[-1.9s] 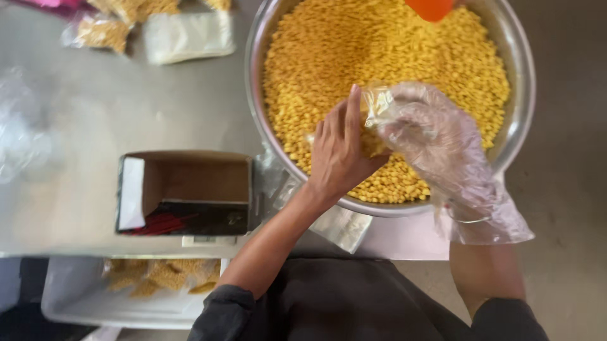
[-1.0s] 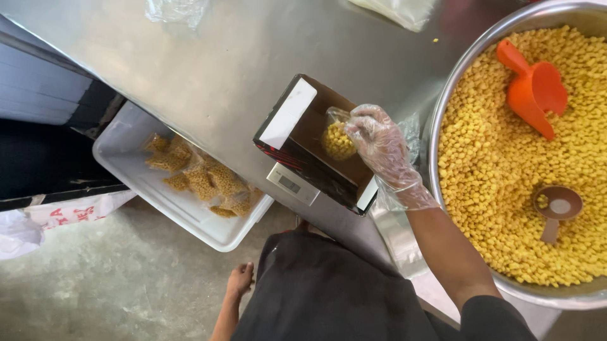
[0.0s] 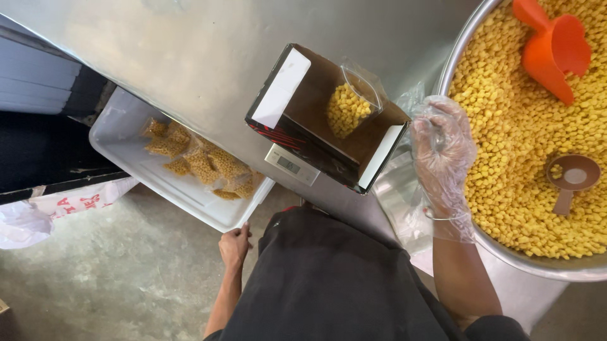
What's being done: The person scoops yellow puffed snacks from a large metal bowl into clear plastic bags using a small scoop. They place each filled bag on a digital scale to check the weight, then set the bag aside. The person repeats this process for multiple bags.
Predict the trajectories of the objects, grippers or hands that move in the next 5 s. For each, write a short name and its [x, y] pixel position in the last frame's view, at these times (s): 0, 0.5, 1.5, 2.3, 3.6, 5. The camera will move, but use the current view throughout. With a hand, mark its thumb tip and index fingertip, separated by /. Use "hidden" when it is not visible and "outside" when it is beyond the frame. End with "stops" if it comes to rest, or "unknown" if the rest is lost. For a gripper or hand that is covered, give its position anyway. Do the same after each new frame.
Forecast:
clear plastic snack bag: [352, 104] [352, 104] [341, 114] [521, 260] [603, 282] outside
left hand: [247, 222]/[247, 225] [247, 240]/[253, 240] [262, 196]/[253, 178] [542, 248]/[540, 237] outside [598, 263]/[591, 249]
right hand: [414, 121]/[420, 117] [392, 96]/[401, 93] [354, 122]/[361, 129] [559, 258]/[563, 246] outside outside

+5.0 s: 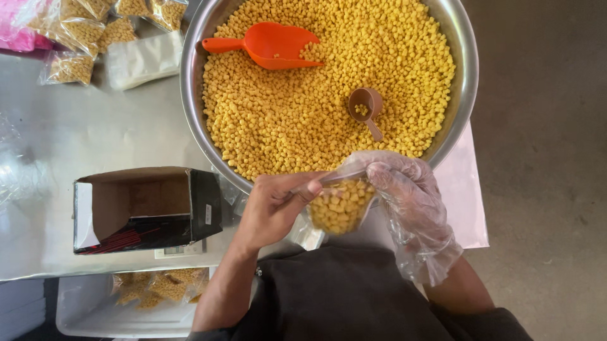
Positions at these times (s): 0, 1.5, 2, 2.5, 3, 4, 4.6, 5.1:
clear plastic snack bag: [340, 202] [176, 319] hidden hidden hidden hidden hidden hidden
clear plastic snack bag: hidden hidden hidden hidden hidden [316, 248] [321, 250] [294, 242]
left hand: [316, 185]/[325, 173] outside [294, 248]/[287, 238] [327, 245]/[296, 220] [323, 234]/[297, 216] [319, 257]/[311, 259] [322, 259]/[315, 266] [319, 254]/[314, 259]
right hand: [377, 170]/[359, 162] [200, 297]/[202, 289] [292, 244]/[301, 243] [348, 230]/[352, 227] [348, 223]/[349, 219] [322, 247]/[316, 211] [318, 239]/[315, 234] [320, 257]/[324, 257]

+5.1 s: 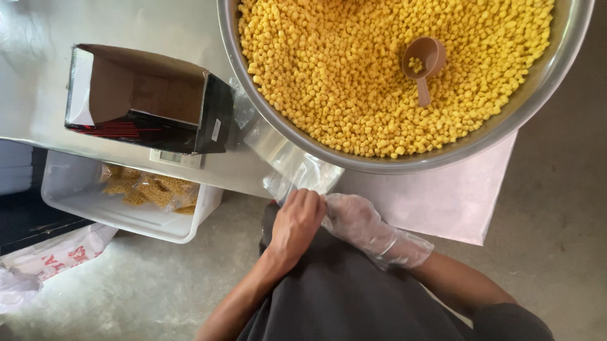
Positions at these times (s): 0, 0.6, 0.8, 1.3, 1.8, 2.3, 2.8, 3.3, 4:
clear plastic snack bag: [299, 186] [312, 179] [324, 202] [307, 184] [313, 166] [291, 164] [308, 172] [299, 206] [282, 189]
left hand: [321, 204]/[314, 208] [318, 205]/[311, 206] [313, 205]/[308, 207] [318, 215]/[318, 211] [316, 199]/[310, 192] [314, 197]/[310, 193] [329, 210]/[325, 209] [315, 234]/[317, 193] [315, 210]/[311, 166]
right hand: [320, 208]/[324, 209] [327, 202]/[322, 189] [333, 221]/[330, 215] [328, 193]/[319, 187] [318, 188]/[311, 179] [306, 172]/[298, 159] [280, 160]/[272, 148] [319, 225]/[306, 220] [341, 197]/[331, 200]

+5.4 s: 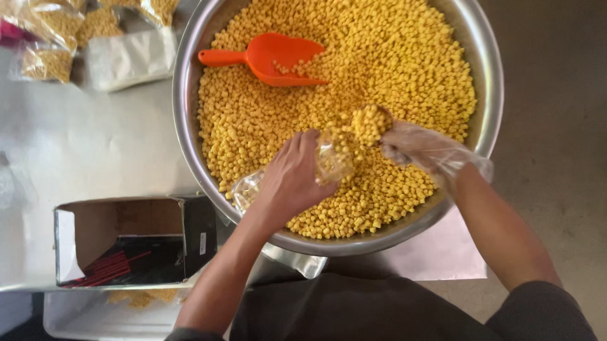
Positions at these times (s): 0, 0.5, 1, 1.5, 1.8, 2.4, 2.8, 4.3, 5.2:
clear plastic snack bag: [299, 172] [348, 135] [350, 123] [333, 121] [346, 136] [363, 126] [367, 117] [322, 156] [348, 126]
small brown measuring scoop: [372, 124] [402, 70] [417, 51] [359, 127] [434, 77] [420, 66] [432, 54] [369, 112] [421, 83]
left hand: [336, 183]/[314, 133] [382, 133]/[347, 86] [381, 121]/[344, 69] [359, 133]/[315, 74] [374, 141]/[345, 87] [390, 132]/[359, 83] [388, 129]/[353, 82] [345, 173]/[312, 121] [367, 142]/[328, 93]
right hand: [378, 140]/[386, 148] [409, 103]/[453, 52] [424, 81]/[469, 38] [357, 136]/[361, 123] [442, 113]/[434, 59] [424, 101]/[474, 45] [428, 87]/[486, 38] [370, 107]/[365, 129] [412, 109]/[412, 85]

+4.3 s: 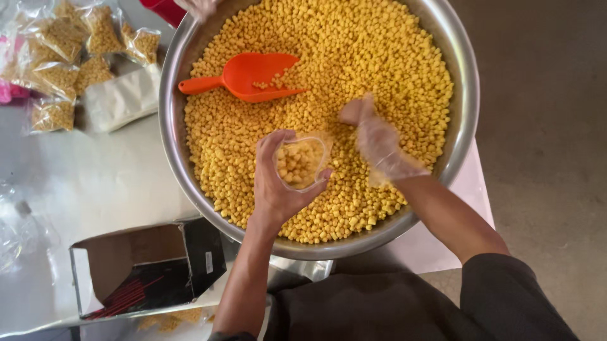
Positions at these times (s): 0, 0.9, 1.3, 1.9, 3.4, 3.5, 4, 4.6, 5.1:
clear plastic snack bag: [300, 164] [326, 129] [306, 156] [294, 137] [138, 245] [138, 245] [138, 245] [138, 245] [145, 249]
small brown measuring scoop: [353, 112] [393, 76] [376, 95] [353, 122] stops
left hand: [328, 176]/[283, 132] [348, 142]/[302, 101] [340, 159]/[281, 126] [240, 326]/[231, 311] outside outside outside outside [169, 274]/[89, 229]
right hand: [350, 107]/[351, 129] [388, 102]/[385, 80] [324, 194]/[320, 152] [323, 147]/[321, 136] [144, 240]/[133, 214] [149, 233]/[139, 213] [143, 234]/[142, 213] [159, 231]/[159, 209] [117, 283]/[117, 271]

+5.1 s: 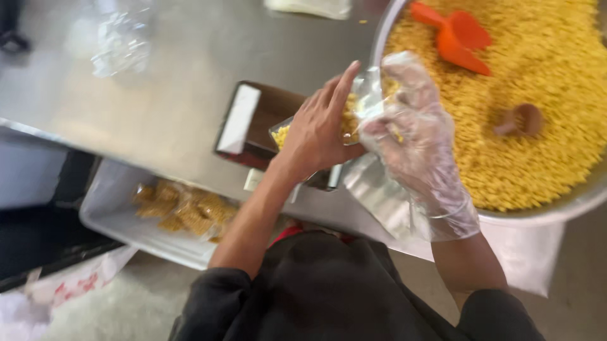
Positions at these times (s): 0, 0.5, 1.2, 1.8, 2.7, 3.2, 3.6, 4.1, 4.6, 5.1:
clear plastic snack bag: [337, 118] [428, 173] [510, 128] [459, 141] [505, 114] [496, 106] [309, 113] [289, 124] stops
small brown measuring scoop: [523, 120] [523, 120] [523, 120] [514, 96] [562, 86] [526, 121] stops
left hand: [365, 149]/[347, 64] [462, 150]/[450, 165] [516, 153]/[533, 73] [468, 167]/[477, 90] [501, 137]/[509, 73] [495, 142]/[463, 78] [237, 229]/[204, 219] [242, 258]/[239, 270] [208, 245]/[214, 242] [236, 256]/[234, 259]
right hand: [366, 123]/[371, 111] outside [582, 140]/[558, 146] [517, 96]/[504, 107] [594, 128]/outside [500, 128]/[507, 100] [328, 119]/[327, 108] [305, 126]/[308, 98] [371, 71]/[382, 59] [343, 85]/[355, 74]

